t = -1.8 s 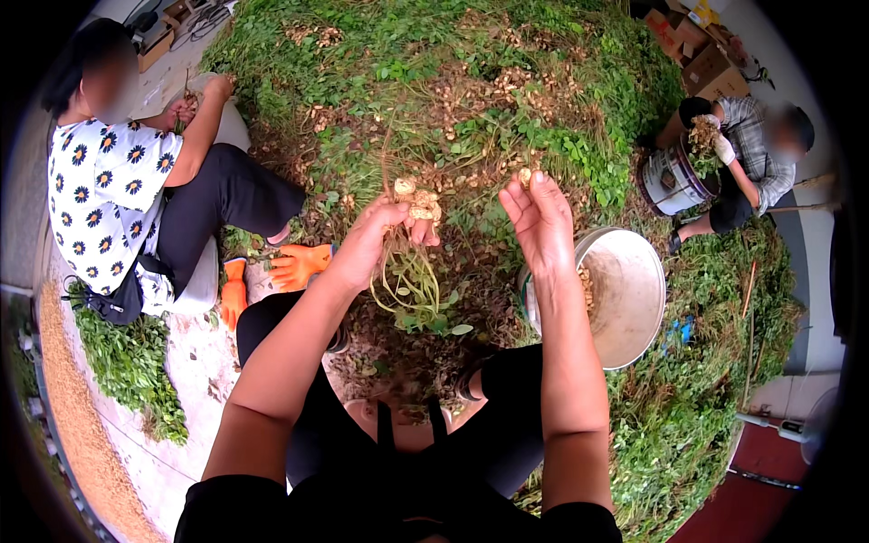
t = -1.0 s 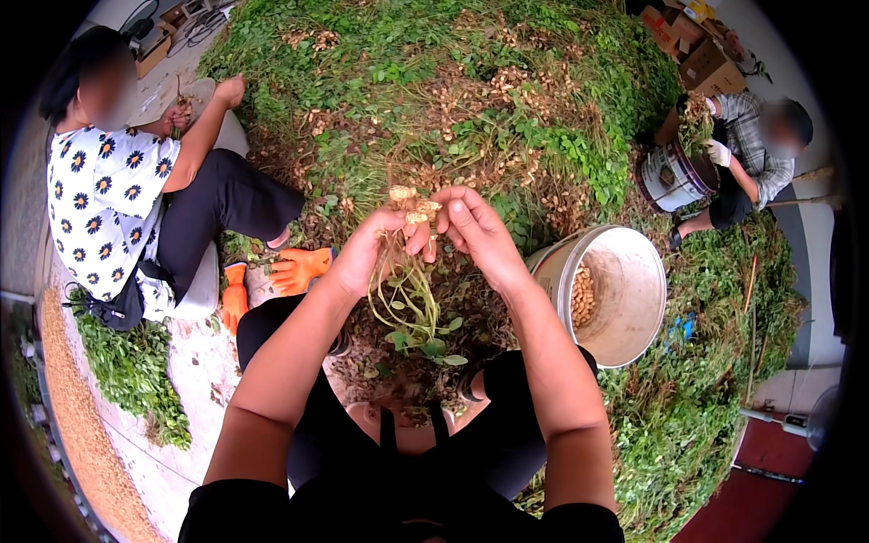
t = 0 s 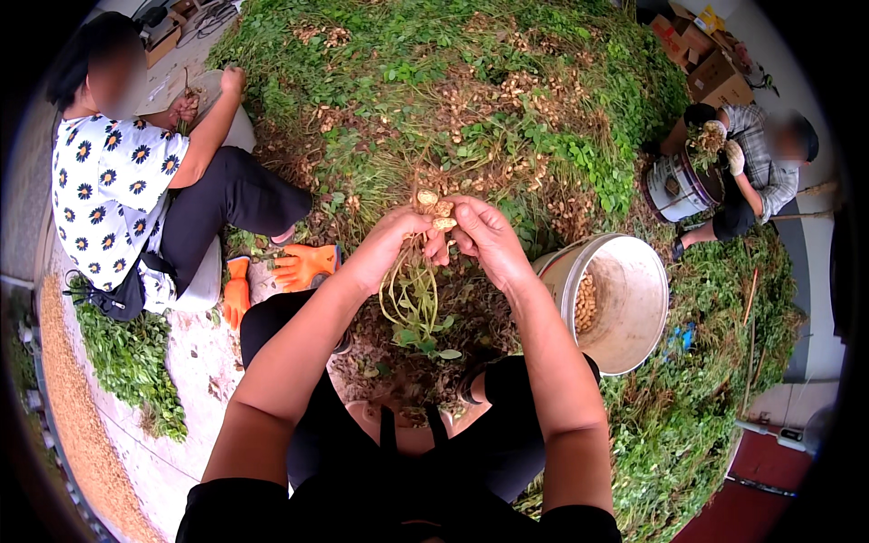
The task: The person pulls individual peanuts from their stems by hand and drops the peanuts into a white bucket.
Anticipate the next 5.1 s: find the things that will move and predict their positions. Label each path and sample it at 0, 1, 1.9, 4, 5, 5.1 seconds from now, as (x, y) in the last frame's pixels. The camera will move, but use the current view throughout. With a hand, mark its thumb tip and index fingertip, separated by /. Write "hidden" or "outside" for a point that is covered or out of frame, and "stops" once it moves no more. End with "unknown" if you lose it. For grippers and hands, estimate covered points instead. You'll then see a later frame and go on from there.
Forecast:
left hand: (427, 218)/(430, 241) (430, 224)/(433, 233) (432, 216)/(435, 226) (329, 169)/(340, 165) (388, 228)/(393, 224) (383, 226)/(386, 219)
right hand: (459, 203)/(439, 198) (456, 204)/(449, 199) (463, 205)/(459, 213) (525, 266)/(521, 250) (388, 208)/(387, 211) (395, 201)/(394, 206)

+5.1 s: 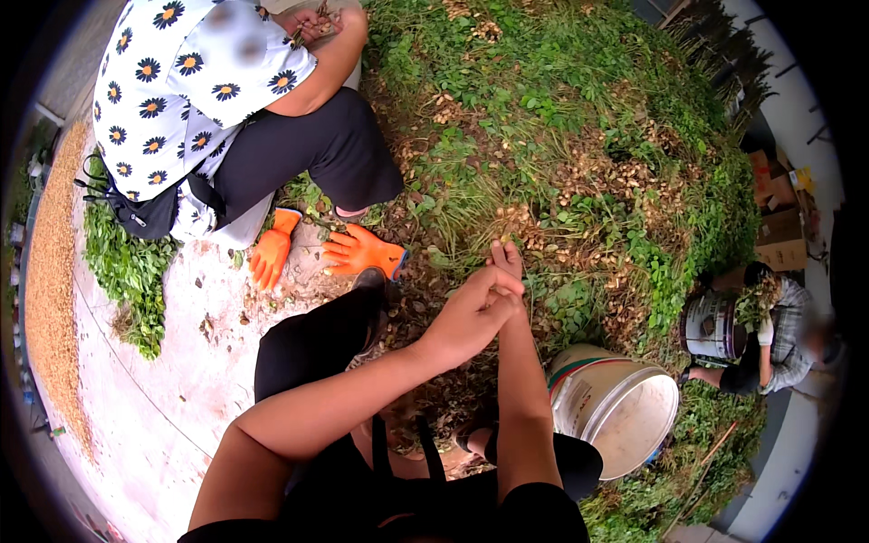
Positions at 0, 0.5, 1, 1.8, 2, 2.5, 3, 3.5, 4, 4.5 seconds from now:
leafy peanut plant: (489, 233) (545, 323) (555, 334) (554, 369) (549, 366) (540, 371) (542, 369) (545, 372) (531, 379) (537, 348)
left hand: (517, 302)/(520, 293) (577, 298)/(556, 267) (583, 293)/(581, 291) (587, 297)/(587, 305) (593, 310)/(593, 322) (594, 334)/(588, 340) (583, 307)/(583, 316) (573, 277)/(580, 300) (577, 299)/(592, 330) (569, 305)/(584, 302)
right hand: (498, 243)/(492, 246) (554, 316)/(553, 305) (589, 325)/(599, 312) (655, 322)/(637, 317) (630, 319)/(603, 305) (609, 318)/(605, 315) (622, 319)/(603, 317) (659, 320)/(648, 319) (581, 322)/(564, 317) (648, 305)/(633, 308)

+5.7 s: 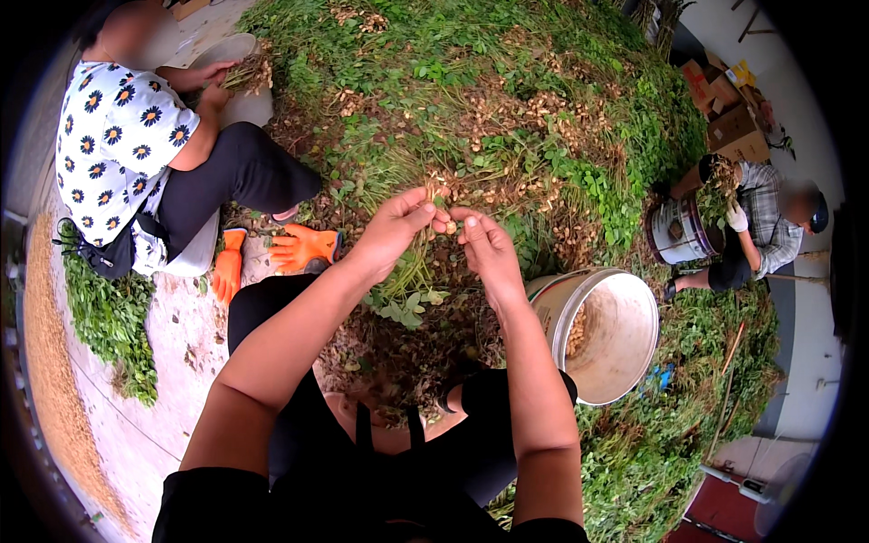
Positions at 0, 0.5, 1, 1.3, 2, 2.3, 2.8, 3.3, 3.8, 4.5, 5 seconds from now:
leafy peanut plant: (414, 266) (419, 266) (438, 279) (415, 267) (405, 289) (446, 354) (620, 483) hidden hidden hidden hidden
handful of peanuts: hidden hidden (486, 274) (524, 307) hidden hidden hidden hidden hidden hidden hidden
left hand: (434, 205)/(446, 194) (438, 209)/(451, 196) (472, 233)/(486, 224) (431, 191)/(441, 180) (415, 215)/(425, 200) (434, 277)/(436, 262) (364, 276)/(375, 258) (391, 191)/(388, 188) (351, 219)/(342, 209) (353, 244)/(344, 227) (360, 239)/(353, 224)
right hand: (471, 219)/(455, 217) (452, 239)/(453, 239) (485, 275)/(486, 275) (525, 304)/(523, 304) (483, 338)/(503, 305) (448, 369)/(451, 348) (652, 488)/(660, 492) (478, 312)/(478, 301) (401, 269)/(409, 267) (440, 261)/(443, 264) (412, 285)/(421, 284)

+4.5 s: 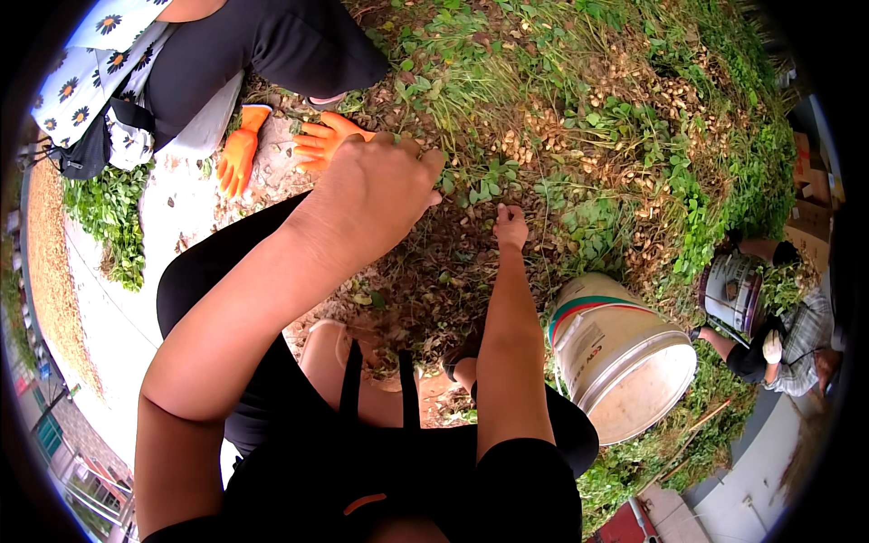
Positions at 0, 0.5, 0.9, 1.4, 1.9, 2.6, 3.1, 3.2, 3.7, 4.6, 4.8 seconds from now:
leafy peanut plant: hidden hidden hidden hidden hidden hidden (489, 100) (489, 100) (489, 100) (495, 136) (492, 199)
left hand: (420, 194)/(415, 165) (434, 192)/(430, 165) (433, 192)/(435, 163) (445, 198)/(448, 169) (486, 210)/(478, 180) (528, 171)/(516, 151) (467, 134)/(454, 119) (451, 128)/(437, 112) (448, 150)/(441, 129) (476, 146)/(463, 132) (471, 186)/(499, 136)
right hand: (502, 207)/(504, 211) (460, 221)/(471, 223) (485, 207)/(482, 207) (505, 242)/(532, 239) (550, 206)/(543, 203) (683, 387)/(683, 383) (563, 209)/(572, 192) (495, 184)/(505, 168) (457, 172)/(452, 164) (464, 174)/(479, 174) (502, 188)/(512, 183)

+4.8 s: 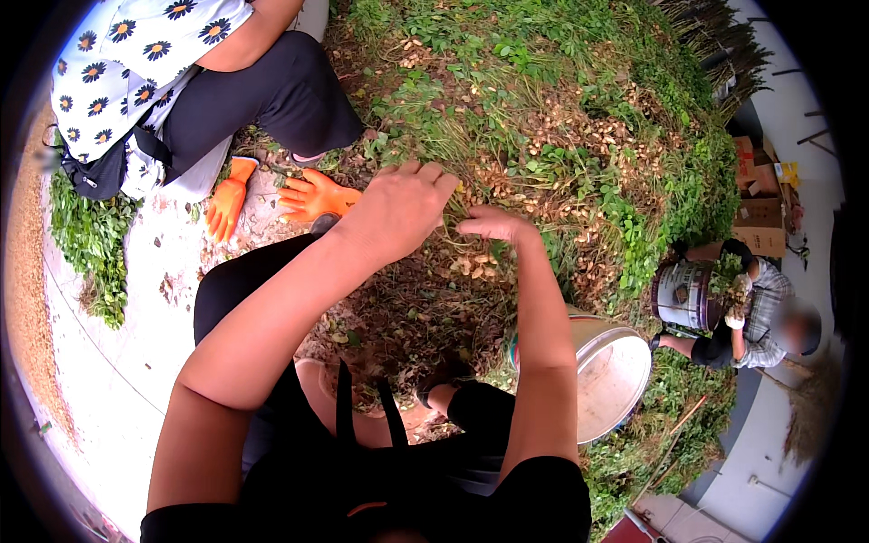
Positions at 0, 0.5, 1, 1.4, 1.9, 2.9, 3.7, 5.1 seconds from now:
leafy peanut plant: (455, 224) (561, 319) (599, 379) (608, 406) (587, 383) (550, 357) (509, 330) (566, 370)
handful of peanuts: hidden hidden hidden hidden hidden hidden (562, 213) (614, 264)
left hand: (438, 223)/(457, 186) (528, 287)/(552, 230) (543, 299)/(537, 233) (564, 308)/(546, 252) (578, 284)/(563, 274) (555, 218)/(542, 226) (527, 181)/(524, 212) (537, 208)/(546, 251)
right hand: (460, 230)/(468, 226) (590, 252)/(573, 241) (594, 281)/(578, 256) (596, 288)/(590, 273) (615, 268)/(623, 258) (580, 259)/(569, 249) (549, 220)/(530, 228) (624, 256)/(619, 250)

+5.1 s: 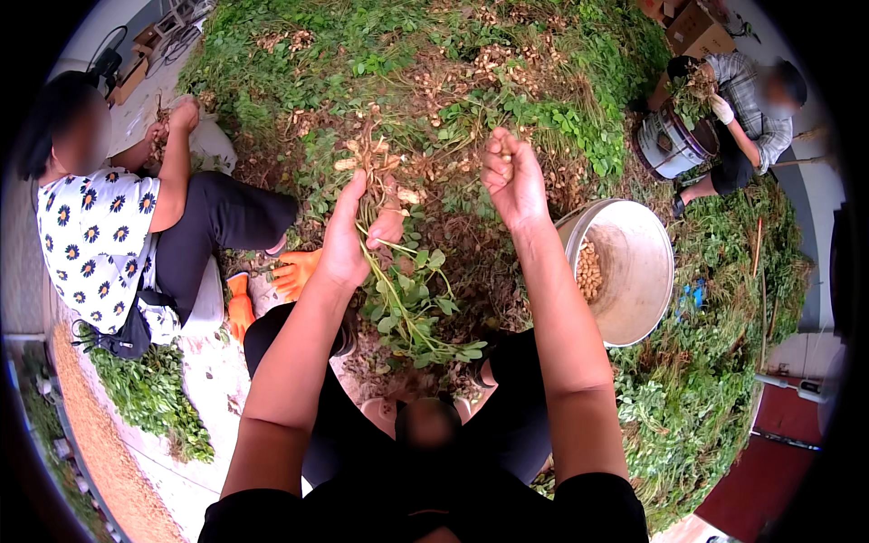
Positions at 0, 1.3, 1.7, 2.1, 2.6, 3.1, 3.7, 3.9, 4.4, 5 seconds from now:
leafy peanut plant: (387, 258) (399, 260) (382, 252) (390, 255) (365, 251) (413, 253) (402, 245) (385, 245) (387, 251) (380, 265)
handful of peanuts: (505, 155) hidden (504, 173) hidden hidden hidden hidden hidden hidden hidden
left hand: (360, 170)/(395, 191) (394, 182)/(421, 197) (355, 163)/(375, 183) (381, 171)/(399, 188) (342, 163)/(357, 174) (444, 205)/(436, 186) (448, 205)/(432, 179) (417, 181)/(407, 164) (423, 200)/(405, 177) (418, 187)/(376, 155)
right hand: (509, 142)/(498, 141) (432, 175)/(429, 188) (517, 142)/(487, 152) (448, 169)/(435, 175) (555, 169)/(548, 183) (533, 190)/(530, 184) (463, 195)/(466, 207) (472, 202)/(472, 202) (430, 201)/(443, 199) (600, 270)/(611, 244)

